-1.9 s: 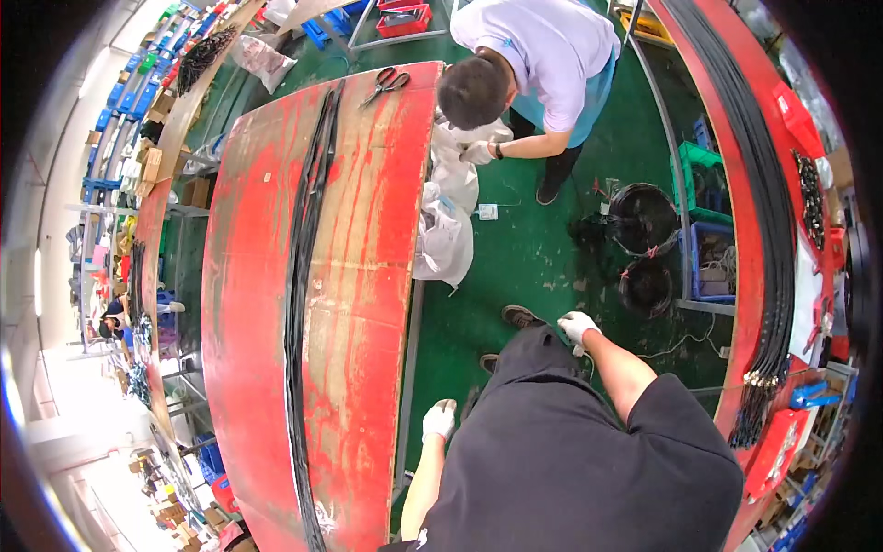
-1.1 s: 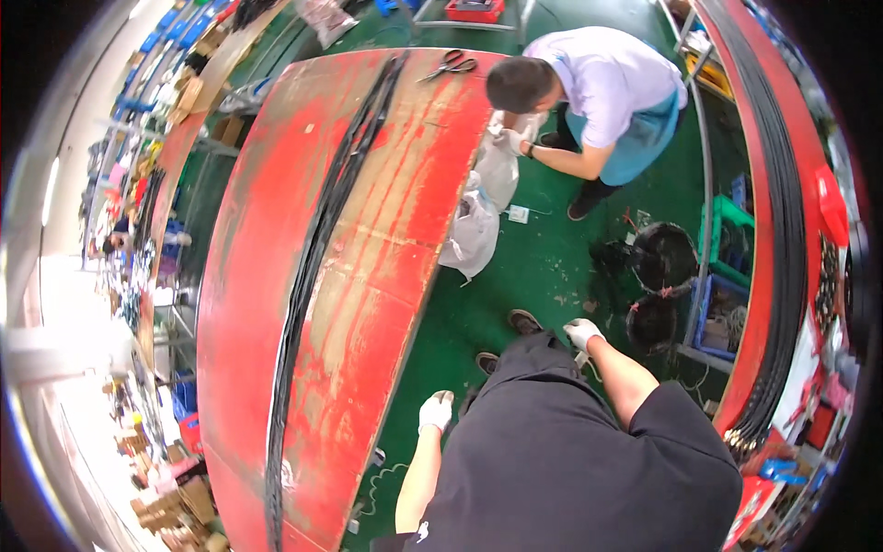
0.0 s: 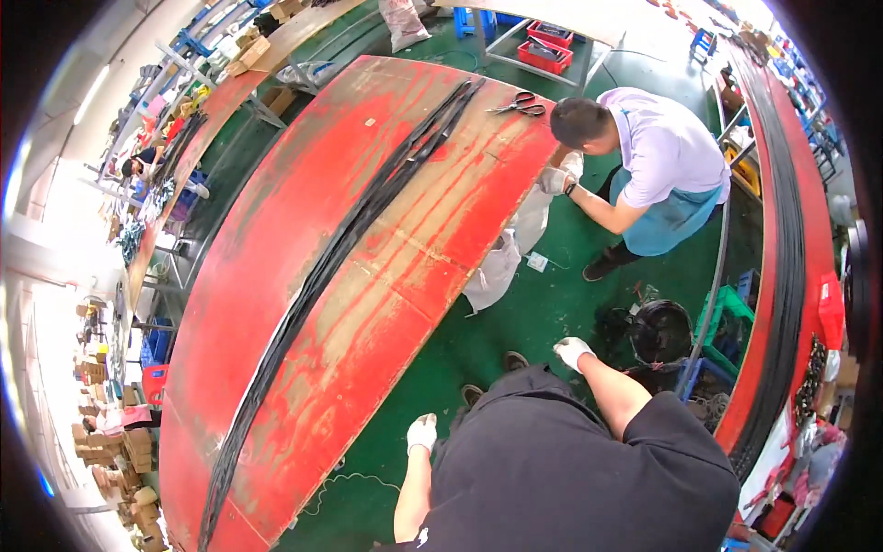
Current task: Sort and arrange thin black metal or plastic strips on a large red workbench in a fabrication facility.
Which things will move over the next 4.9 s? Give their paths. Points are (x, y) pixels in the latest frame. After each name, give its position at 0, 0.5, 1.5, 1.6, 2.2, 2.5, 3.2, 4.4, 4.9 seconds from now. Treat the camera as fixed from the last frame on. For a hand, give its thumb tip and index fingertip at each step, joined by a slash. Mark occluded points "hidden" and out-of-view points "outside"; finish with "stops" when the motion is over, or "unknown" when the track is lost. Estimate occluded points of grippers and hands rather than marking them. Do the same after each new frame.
right hand: (554, 347)/(557, 347) (555, 357)/(557, 356) (550, 361)/(554, 359) (551, 364)/(555, 361) (555, 363)/(558, 361) (553, 362)/(556, 361) (554, 355)/(558, 352) (573, 343)/(572, 344) (563, 358)/(566, 358)

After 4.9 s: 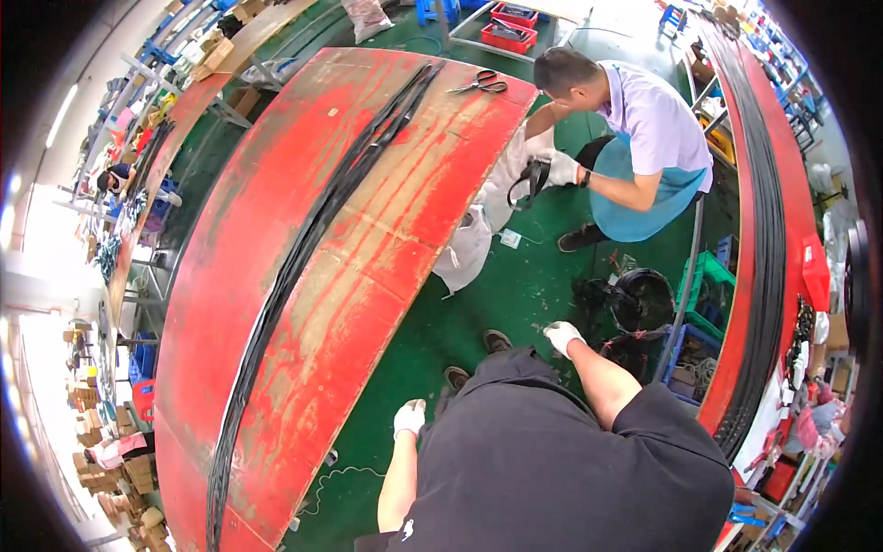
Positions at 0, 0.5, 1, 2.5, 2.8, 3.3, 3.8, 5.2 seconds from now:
right hand: (543, 331)/(546, 331) (538, 329)/(540, 329) (539, 334)/(543, 334) (535, 334)/(539, 334) (535, 336)/(538, 334) (533, 337)/(538, 336) (597, 258)/(622, 259) (534, 304)/(534, 302)

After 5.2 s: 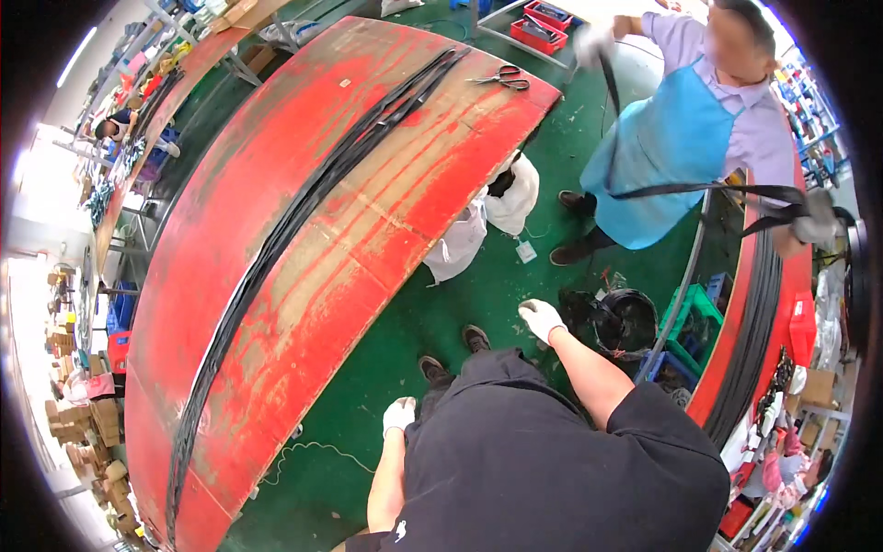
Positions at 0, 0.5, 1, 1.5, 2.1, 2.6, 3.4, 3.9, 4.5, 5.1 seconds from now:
long flat black strip: (690, 188) (690, 188) (690, 188) (514, 237) (298, 429) outside outside outside outside outside
left hand: (411, 398)/(408, 399) (413, 386)/(409, 388) (416, 389)/(414, 391) (419, 388)/(414, 385) (390, 391)/(403, 394) (267, 482)/(281, 480) (221, 534)/(229, 535) outside outside outside
right hand: (521, 311)/(521, 308) (515, 292)/(514, 284) (579, 207)/(613, 194) (501, 237)/(484, 239) (431, 187)/(401, 198) (247, 432)/(243, 437) (168, 474)/(169, 478) (182, 505)/(187, 511) (162, 493)/(162, 494) (171, 542)/(171, 541)

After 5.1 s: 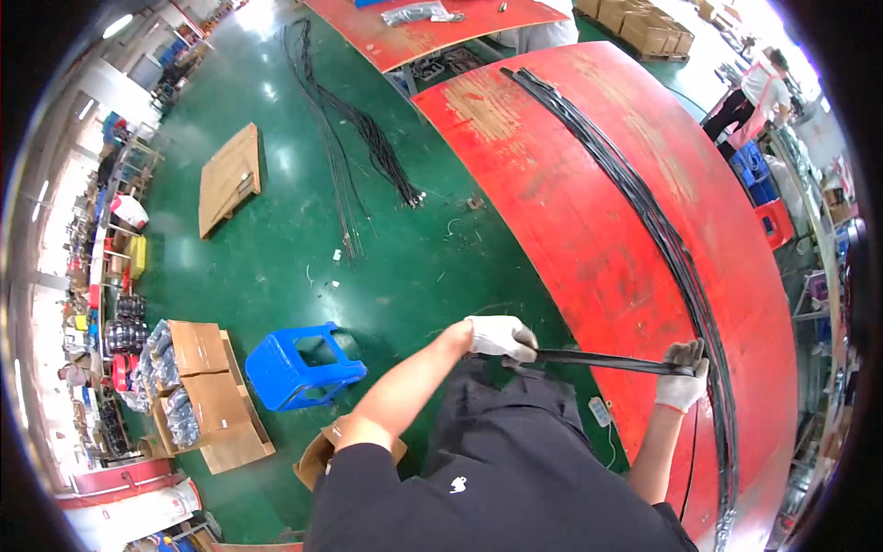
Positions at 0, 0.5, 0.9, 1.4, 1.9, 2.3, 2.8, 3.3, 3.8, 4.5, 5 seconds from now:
long flat black strip: (614, 362) (548, 259) (564, 338) (572, 404) (574, 445) (574, 445) (574, 445) (595, 447) (614, 528) outside (689, 447)
left hand: (534, 358)/(527, 362) (467, 219)/(460, 226) (451, 125)/(448, 129) (448, 116)/(449, 102) (445, 106)/(441, 99) (518, 301)/(519, 296) (566, 431)/(566, 418) (588, 439)/(594, 434) (590, 483)/(585, 479) (583, 413)/(575, 406) (526, 208)/(516, 210)
right hand: (708, 359)/(701, 341) (669, 310)/(662, 290) (463, 120)/(478, 122) (487, 141)/(492, 149) (474, 311)/(473, 318) (442, 414)/(438, 410) (509, 471)/(508, 467) (534, 488)/(534, 485) (558, 504)/(556, 491) (616, 513)/(618, 506) (659, 396)/(660, 381)

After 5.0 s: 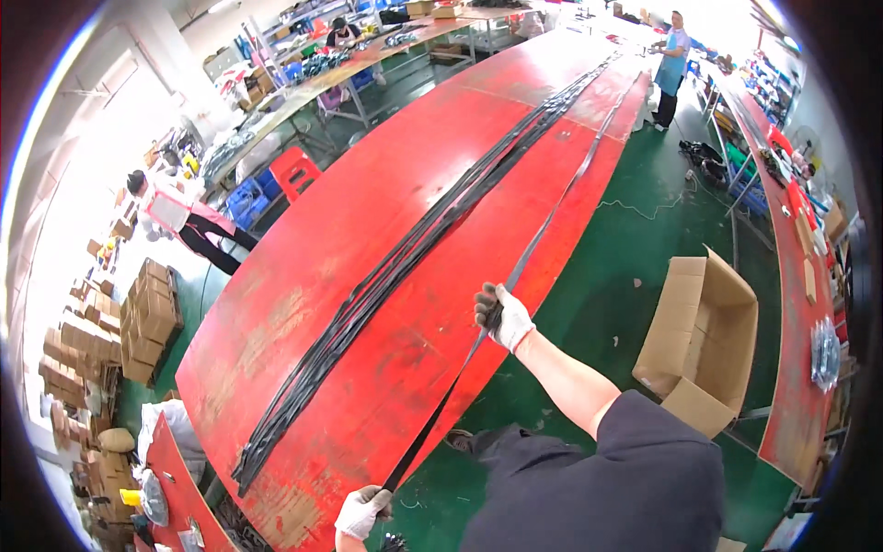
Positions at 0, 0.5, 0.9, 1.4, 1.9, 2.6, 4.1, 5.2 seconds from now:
long flat black strip: (538, 237) (427, 371) (357, 448) (314, 540) (300, 548) (302, 545) (413, 417) (449, 392)
left hand: (386, 493)/(390, 498) (346, 485)/(343, 500) (326, 521)/(333, 522) (314, 548)/(318, 548) (300, 551)/outside (299, 548)/(299, 551) stops
right hand: (501, 285)/(486, 291) (343, 476)/(334, 459) (336, 490)/(347, 489) (322, 534)/(331, 532) (304, 544)/(314, 540) (303, 542)/(313, 541) (376, 503)/(369, 493) (417, 502)/(426, 493)

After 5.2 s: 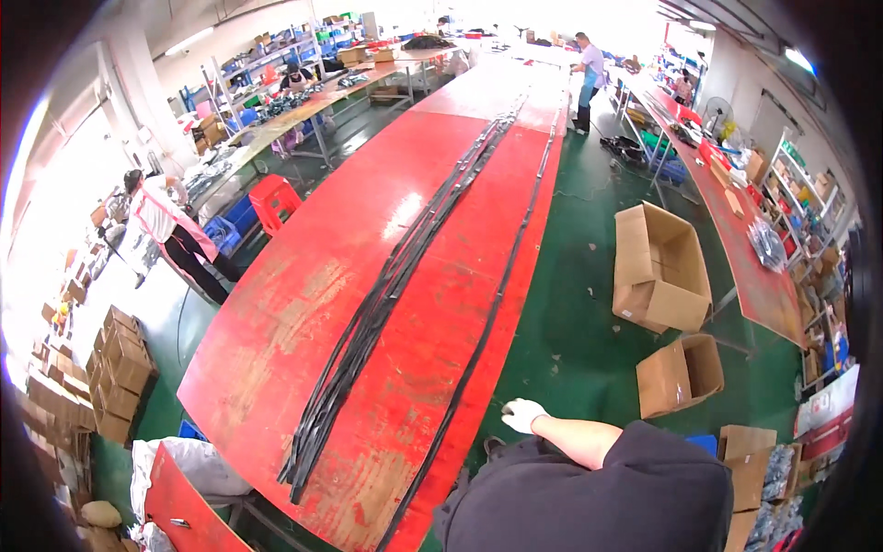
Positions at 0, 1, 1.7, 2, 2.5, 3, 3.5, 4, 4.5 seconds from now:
long flat black strip: (494, 310) (472, 347) (350, 349) (391, 291) (432, 219) hidden hidden hidden hidden
left hand: outside (269, 504)/(268, 499) (262, 494)/(259, 492) (274, 491)/(273, 488) (290, 474)/(286, 480) (461, 308)/(450, 301) (516, 190)/(511, 187) (560, 157)/(558, 154) (567, 129)/(565, 127)
right hand: (503, 418)/(504, 412) (528, 427)/(533, 423) (519, 429)/(521, 424) (534, 415)/(539, 410) (580, 394)/(584, 395) (604, 314)/(604, 320) (630, 274)/(630, 281) (619, 242)/(619, 247) (616, 156)/(616, 161)

